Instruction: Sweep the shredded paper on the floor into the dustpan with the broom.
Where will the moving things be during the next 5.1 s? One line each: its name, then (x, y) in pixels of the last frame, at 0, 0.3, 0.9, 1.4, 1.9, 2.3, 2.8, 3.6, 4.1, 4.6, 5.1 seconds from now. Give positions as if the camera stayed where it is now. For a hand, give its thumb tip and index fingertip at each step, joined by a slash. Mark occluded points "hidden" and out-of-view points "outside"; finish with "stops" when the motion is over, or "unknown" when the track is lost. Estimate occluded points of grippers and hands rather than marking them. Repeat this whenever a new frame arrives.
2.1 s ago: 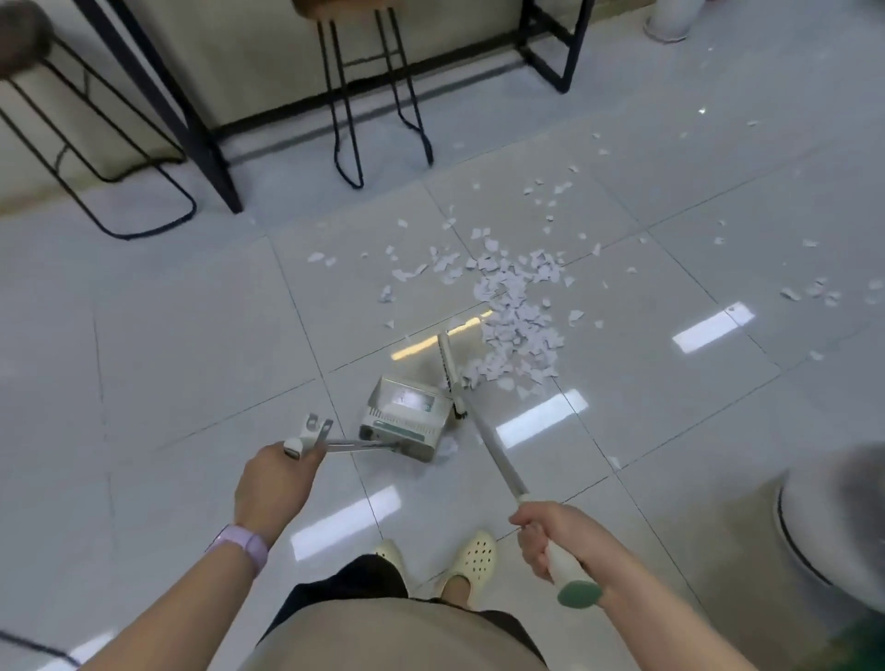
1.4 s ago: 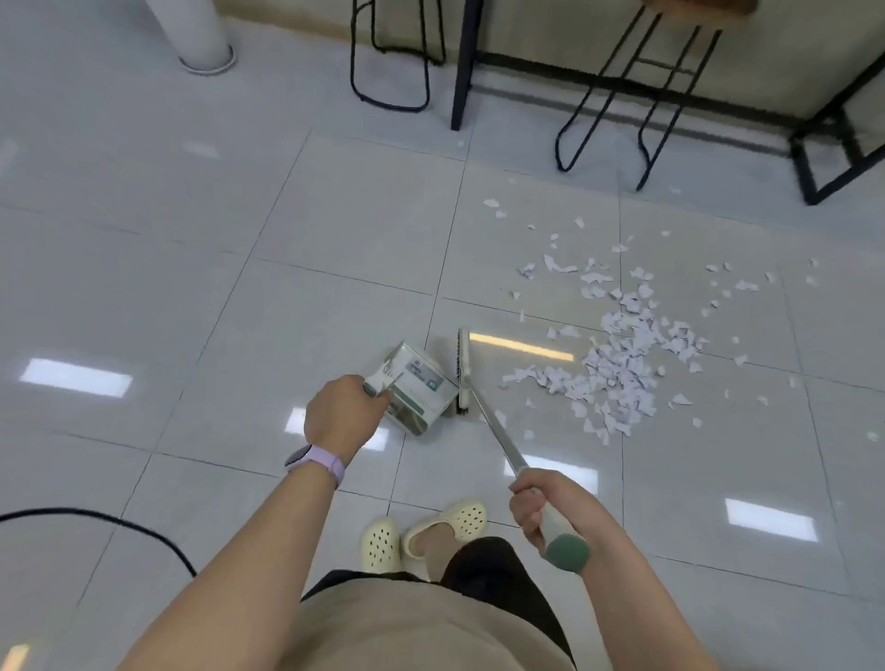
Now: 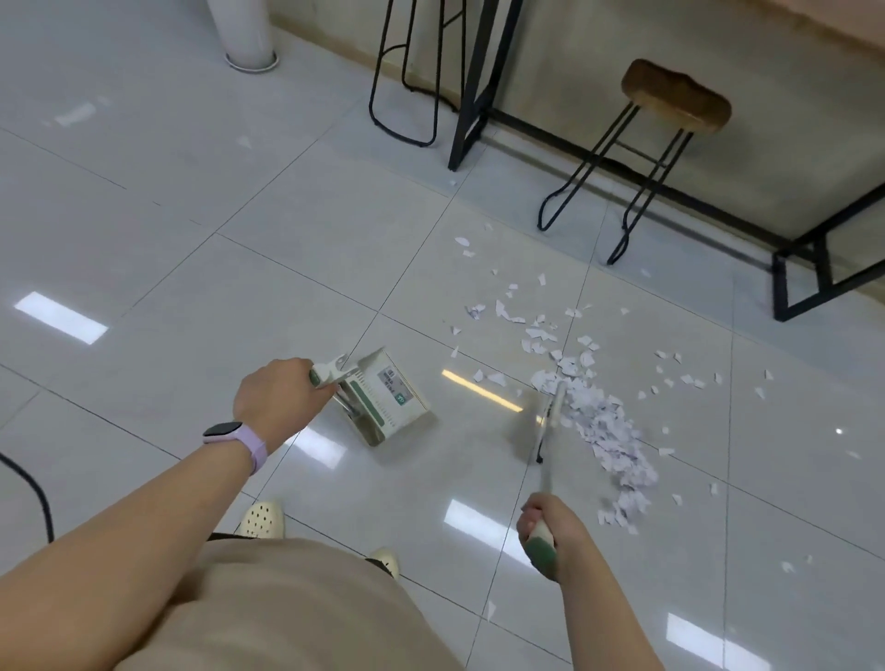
broom with green-tipped handle: (548, 463) (492, 393) (436, 261) (562, 310) (688, 325) (654, 268) (582, 204) (585, 226) (654, 225) (615, 122) (506, 55)
long-handled dustpan: (379, 397) (397, 368) (370, 245) (453, 242) (553, 249) (548, 229) (532, 200) (506, 164) (534, 160) (514, 121) (454, 77)
pile of shredded white paper: (602, 422) (616, 416) (616, 416) (618, 399) (681, 440) (678, 467) (678, 467) (678, 467) (701, 246) (651, 350) (651, 350)
left hand: (335, 379)/(303, 397) (348, 350)/(317, 368) (330, 233)/(306, 247) (423, 234)/(402, 242) (497, 221)/(469, 232) (512, 208)/(487, 217) (490, 173)/(471, 180) (484, 150)/(465, 156) (496, 138)/(475, 151) (489, 118)/(475, 129) (432, 65)/(419, 73)
right hand: (522, 514)/(533, 511) (504, 441)/(520, 454) (430, 288)/(444, 293) (565, 339)/(573, 340) (633, 325)/(638, 321) (623, 288)/(628, 285) (577, 220)/(573, 229) (593, 242)/(595, 249) (618, 219)/(615, 225) (608, 131)/(609, 142) (512, 59)/(514, 78)

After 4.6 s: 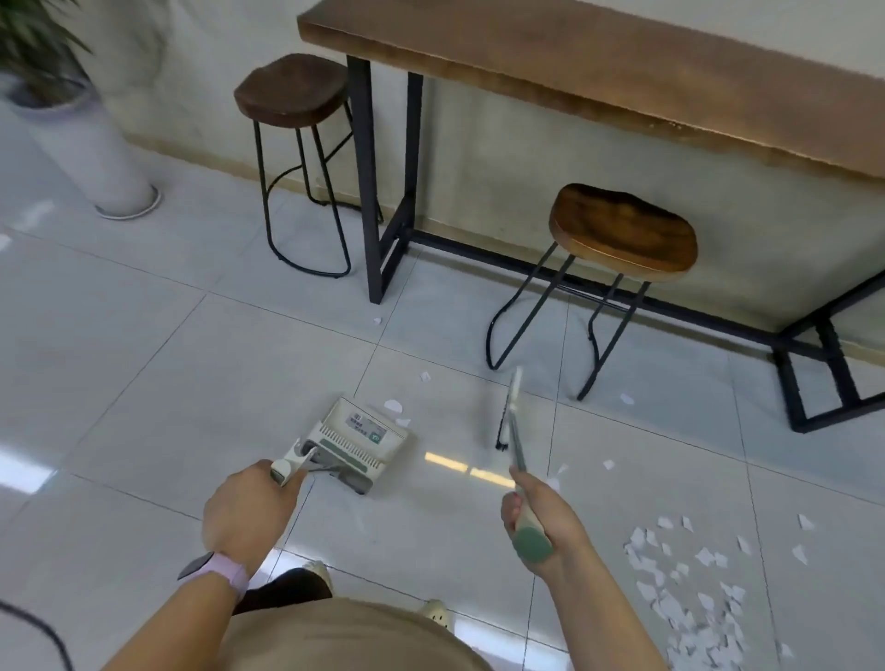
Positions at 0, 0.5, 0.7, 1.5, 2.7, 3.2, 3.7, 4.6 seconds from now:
broom with green-tipped handle: (516, 443) (331, 324) (295, 287) (360, 252) (267, 266) (370, 375) (489, 499) (490, 366)
long-handled dustpan: (353, 443) (265, 350) (238, 311) (264, 236) (263, 244) (297, 277) (395, 369) (449, 315)
left hand: (302, 464)/(278, 493) (221, 347)/(200, 364) (196, 312)/(173, 332) (233, 238)/(213, 249) (257, 238)/(245, 239) (300, 256)/(283, 257) (377, 323)/(353, 325) (454, 286)/(436, 283)
right hand: (506, 472)/(512, 481) (335, 342)/(350, 357) (295, 305)/(312, 314) (372, 266)/(376, 274) (270, 281)/(262, 291) unknown

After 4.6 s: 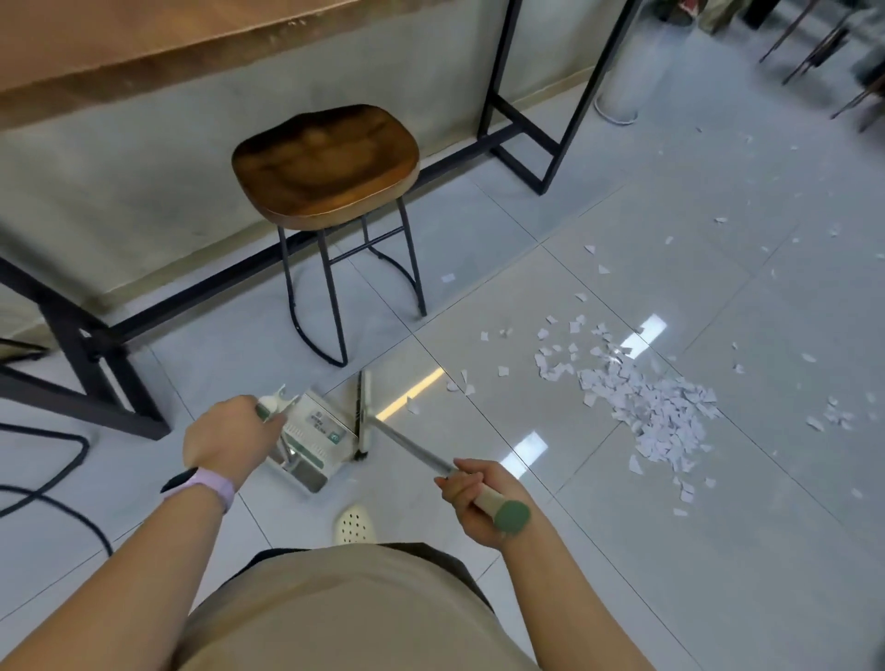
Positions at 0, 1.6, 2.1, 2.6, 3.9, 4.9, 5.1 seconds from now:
broom with green-tipped handle: (413, 448) (592, 243) (592, 234) (593, 226) (685, 287) (775, 334) (722, 310)
long-handled dustpan: (312, 440) (526, 276) (489, 228) (499, 209) (612, 237) (713, 228) (720, 222)
left hand: (281, 410)/(260, 428) (488, 261)/(467, 279) (454, 212)/(434, 218) (483, 195)/(465, 202) (590, 199)/(573, 207) (700, 204)/(687, 205) (704, 201)/(690, 203)
right hand: (452, 466)/(442, 478) (603, 279)/(612, 286) unknown

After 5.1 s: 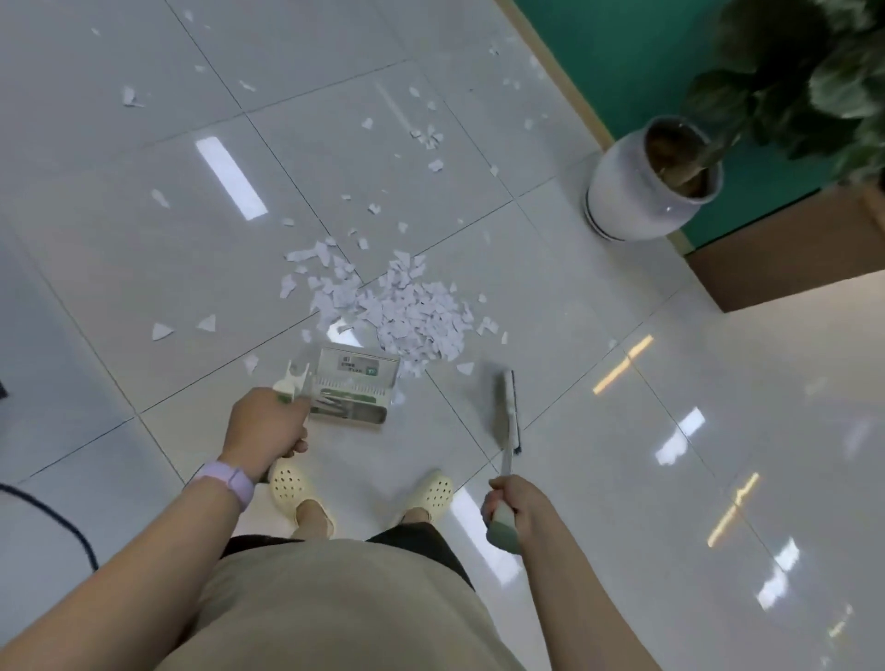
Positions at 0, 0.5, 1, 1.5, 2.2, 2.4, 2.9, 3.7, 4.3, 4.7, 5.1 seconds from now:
broom with green-tipped handle: (507, 457) (341, 364) (426, 294) (601, 389) (480, 315) (407, 214) (432, 152) (619, 313) (543, 171) (582, 149) (696, 244)
long-handled dustpan: (353, 386) (248, 345) (256, 330) (445, 322) (428, 237) (367, 180) (297, 82) (524, 210) (470, 179) (485, 166) (598, 193)
pile of shredded white paper: (401, 311) (361, 293) (374, 238) (374, 238) (441, 172) (365, 88) (334, 134) stops
left hand: (305, 398)/(303, 421) (189, 393)/(168, 434) (239, 364)/(229, 398) (399, 329)/(386, 355) (356, 237)/(340, 261) (302, 189)/(285, 213) (293, 134)/(279, 151) (475, 198)/(462, 211) (450, 219)/(446, 233) (472, 202)/(467, 211) (581, 193)/(568, 200)
right hand: (490, 492)/(497, 491) (320, 399)/(336, 390) (429, 359)/(453, 350) (574, 439)/(588, 431) (433, 352)/(444, 341) (380, 253)/(395, 242) (425, 213)/(444, 211) (596, 337)/(612, 332) (527, 196)/(543, 199) (600, 178)/(599, 190) (686, 283)/(708, 280)

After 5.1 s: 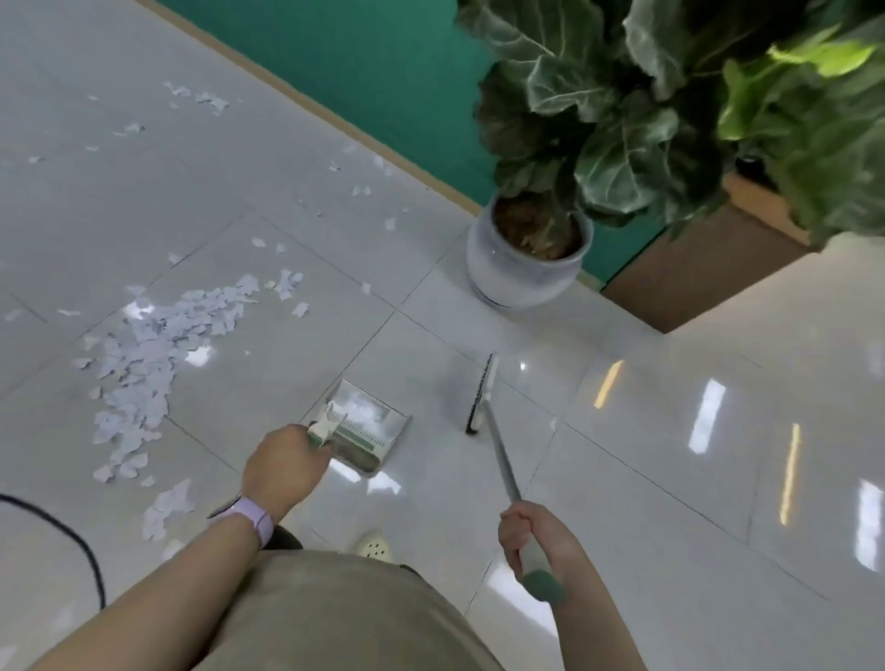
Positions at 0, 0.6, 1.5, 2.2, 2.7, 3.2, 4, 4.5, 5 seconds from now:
broom with green-tipped handle: (501, 455) (647, 476) (620, 324) (477, 305) (364, 218) (304, 177) (239, 52) (332, 47) (359, 99)
long-handled dustpan: (358, 427) (528, 377) (454, 309) (385, 299) (240, 275) (226, 229) (219, 138) (238, 102) (222, 99)
left hand: (332, 441)/(313, 462) (490, 368)/(475, 378) (462, 333)/(466, 341) (354, 322)/(356, 342) (272, 302)/(275, 321) (227, 268)/(236, 276) (234, 160)/(232, 172) (233, 117)/(236, 121) (245, 92)/(249, 115)
right hand: (501, 521)/(523, 516) (625, 523)/(635, 518) (664, 355)/(674, 360) (495, 343)/(506, 327) (403, 240)/(420, 240) (304, 208)/(301, 192) (254, 83)/(257, 65) (331, 46)/(357, 70) (361, 115)/(365, 104)

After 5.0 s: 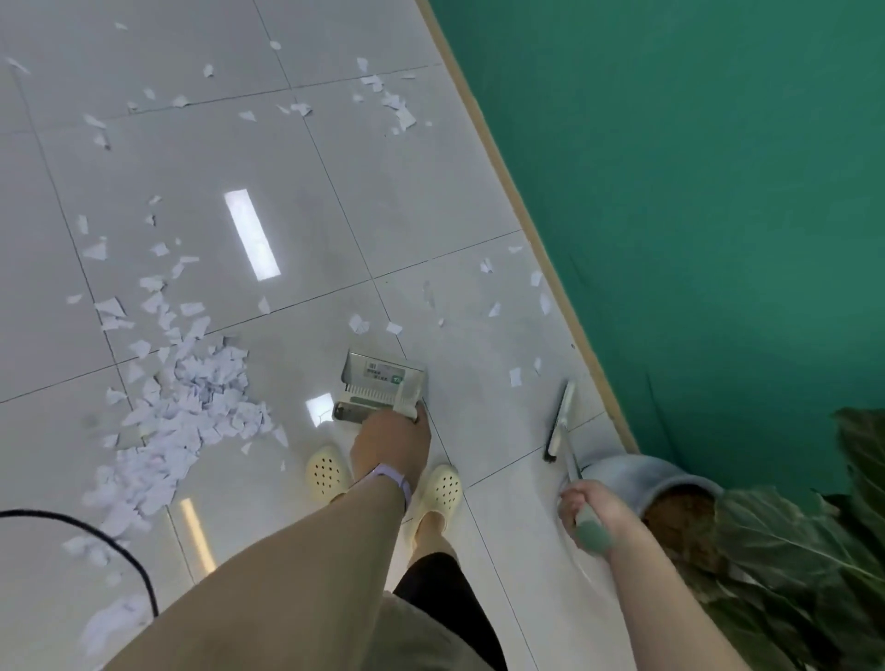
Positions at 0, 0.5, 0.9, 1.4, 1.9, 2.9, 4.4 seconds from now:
broom with green-tipped handle: (573, 468) (496, 438) (439, 361) (531, 375) (657, 399) (625, 353) (606, 308)
long-handled dustpan: (380, 387) (386, 391) (406, 397) (434, 401) (473, 366) (474, 335) (480, 348)
left hand: (418, 400)/(406, 431) (407, 413)/(396, 443) (403, 408)/(392, 437) (417, 399)/(404, 432) (456, 354)/(454, 390) (457, 326)/(458, 360) (450, 323)/(450, 355)
right hand: (561, 502)/(578, 496) (494, 506)/(496, 497) (482, 426)/(494, 412) (587, 465)/(594, 454) (649, 457)/(653, 454) (634, 411)/(632, 406) (609, 358)/(611, 351)

